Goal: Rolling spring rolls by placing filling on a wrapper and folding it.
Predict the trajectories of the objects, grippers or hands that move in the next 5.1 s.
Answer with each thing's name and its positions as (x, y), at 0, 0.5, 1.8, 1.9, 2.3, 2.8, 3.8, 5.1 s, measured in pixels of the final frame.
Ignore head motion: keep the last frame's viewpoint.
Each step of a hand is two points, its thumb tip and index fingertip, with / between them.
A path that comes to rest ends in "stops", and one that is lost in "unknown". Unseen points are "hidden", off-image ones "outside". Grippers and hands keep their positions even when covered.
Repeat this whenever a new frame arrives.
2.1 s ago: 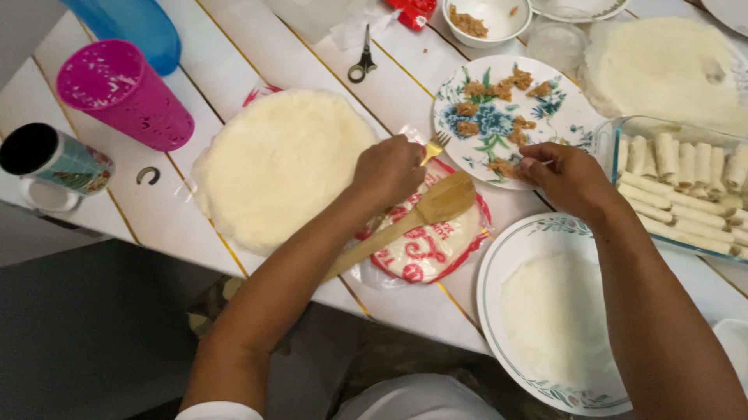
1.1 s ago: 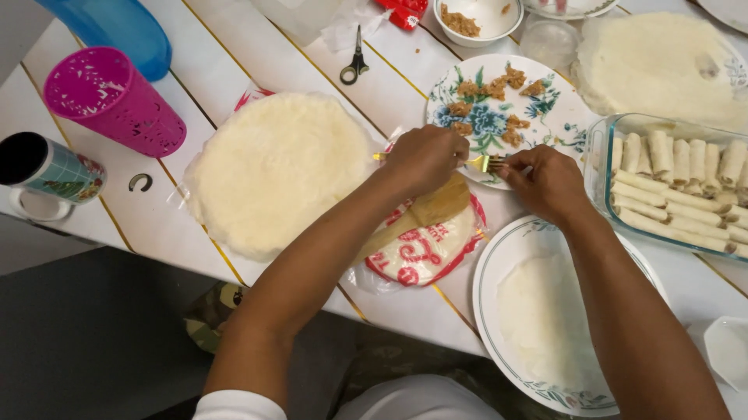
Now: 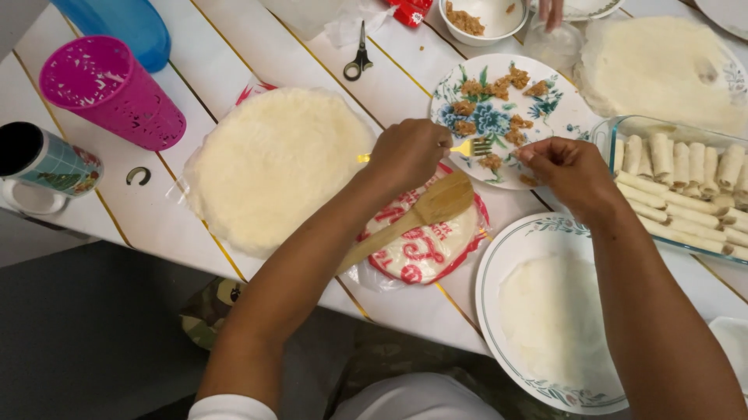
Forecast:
gold fork: (432, 152) (424, 158) (508, 297) (509, 302) (500, 315) (460, 292) (415, 221) (413, 221)
portion of brown meat filling: (527, 180) (513, 172) (551, 333) (554, 334) (560, 341) (550, 334) (553, 341) (564, 349)
left hand: (439, 149)/(446, 158) (431, 156)/(436, 160) (500, 304)/(509, 297) (500, 311)/(508, 302) (494, 321)/(496, 322) (451, 306)/(465, 297) (450, 248)/(453, 222) (545, 341)/(541, 335)
right hand: (521, 154)/(518, 159) (512, 175)/(512, 171) (559, 355)/(559, 330) (567, 356)/(566, 331) (568, 351)/(562, 336) (554, 350)/(556, 330) (575, 374)/(582, 334) (564, 360)/(569, 346)

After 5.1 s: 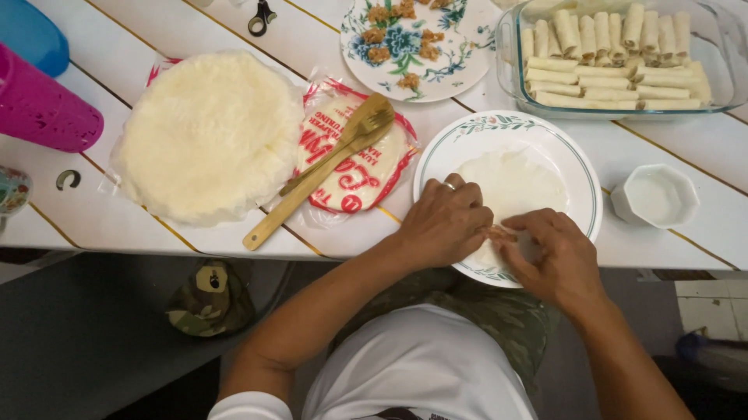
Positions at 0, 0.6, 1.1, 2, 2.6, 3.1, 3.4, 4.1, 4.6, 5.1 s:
right hand: (501, 242)/(504, 229) (553, 242)/(554, 217) (498, 242)/(499, 231) (508, 245)/(506, 236) (518, 246)/(514, 234) (503, 243)/(503, 237) (505, 247)/(504, 234) (498, 245)/(499, 238) (504, 252)/(502, 235) (512, 254)/(507, 237)

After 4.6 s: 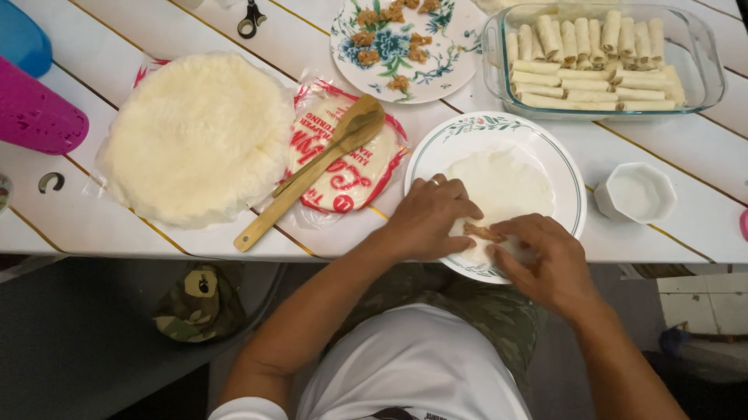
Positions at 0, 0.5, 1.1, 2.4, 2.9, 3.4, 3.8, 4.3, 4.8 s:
left hand: (468, 241)/(473, 222) (459, 228)/(464, 221) (467, 231)/(470, 224) (473, 237)/(473, 232) (466, 231)/(469, 224) (458, 200)/(473, 199) (464, 235)/(469, 225) (472, 235)/(473, 226) (467, 238)/(477, 214)
right hand: (494, 249)/(492, 232) (502, 251)/(497, 234) (511, 246)/(506, 235) (500, 245)/(490, 232) (512, 244)/(502, 231) (535, 234)/(520, 224) (507, 246)/(502, 233) (516, 240)/(509, 230) (516, 242)/(509, 229)

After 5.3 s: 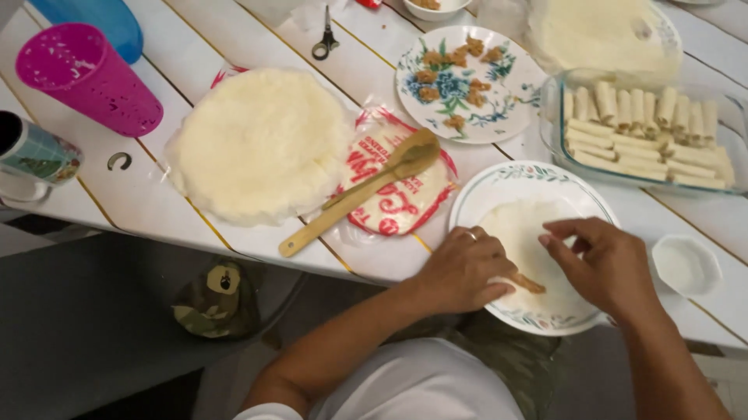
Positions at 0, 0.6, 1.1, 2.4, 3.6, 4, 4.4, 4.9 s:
left hand: (509, 287)/(515, 273) (504, 291)/(508, 269) (500, 293)/(510, 268) (501, 280)/(517, 260) (494, 250)/(512, 244) (500, 250)/(515, 237) (503, 262)/(512, 239) (495, 255)/(506, 241)
right hand: (546, 239)/(550, 231) (463, 128)/(469, 125) (470, 122)/(468, 121) (474, 128)/(473, 130) (562, 266)/(563, 257) (562, 278)/(559, 268) (549, 272)/(540, 266) (562, 291)/(552, 288)

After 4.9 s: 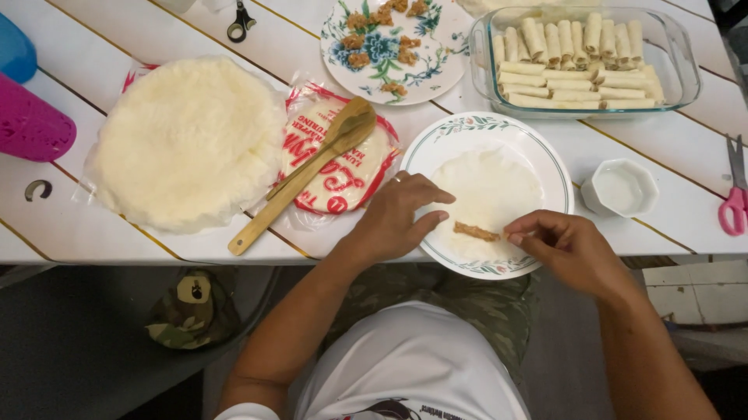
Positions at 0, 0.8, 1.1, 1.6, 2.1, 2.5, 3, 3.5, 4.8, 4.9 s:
portion of brown meat filling: (476, 232) (501, 238) (502, 239) (503, 240) (494, 238) (487, 236) (488, 237) (489, 238) (466, 227) (466, 227)
left hand: (444, 215)/(452, 199) (493, 245)/(498, 240) (499, 238)/(494, 240) (499, 235)/(490, 239) (501, 249)/(488, 239) (484, 229)/(495, 236) (500, 235)/(497, 242) (473, 223)/(497, 226) (424, 205)/(429, 191) (424, 205)/(428, 190)
right hand: (514, 238)/(505, 237) (516, 247)/(512, 236) (517, 245)/(513, 234) (520, 246)/(516, 233) (530, 235)/(532, 228) (531, 235)/(531, 226) (529, 236)/(530, 227) (528, 237)/(529, 229) (413, 84)/(407, 77) (414, 83)/(409, 76)

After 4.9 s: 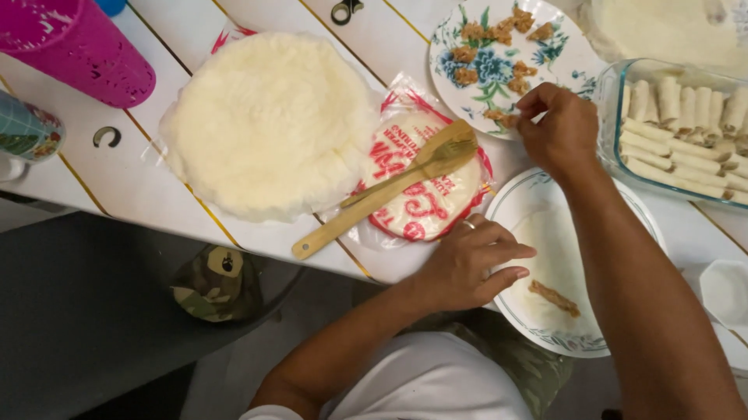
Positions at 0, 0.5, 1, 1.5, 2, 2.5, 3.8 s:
portion of brown meat filling: (554, 297) (554, 297) (567, 306) (569, 307) (570, 309) (569, 310) (563, 306)
left hand: (526, 270)/(533, 255) (526, 273)/(533, 260) (542, 298)/(544, 279) (551, 303)/(548, 288) (556, 307)/(556, 296) (562, 292)/(569, 277) (535, 293)/(542, 282)
right hand: (524, 120)/(522, 112) (596, 271)/(585, 249) (586, 322)/(578, 301) (576, 323)/(578, 302) (580, 323)/(577, 308) (609, 328)/(604, 305) (577, 322)/(582, 303)

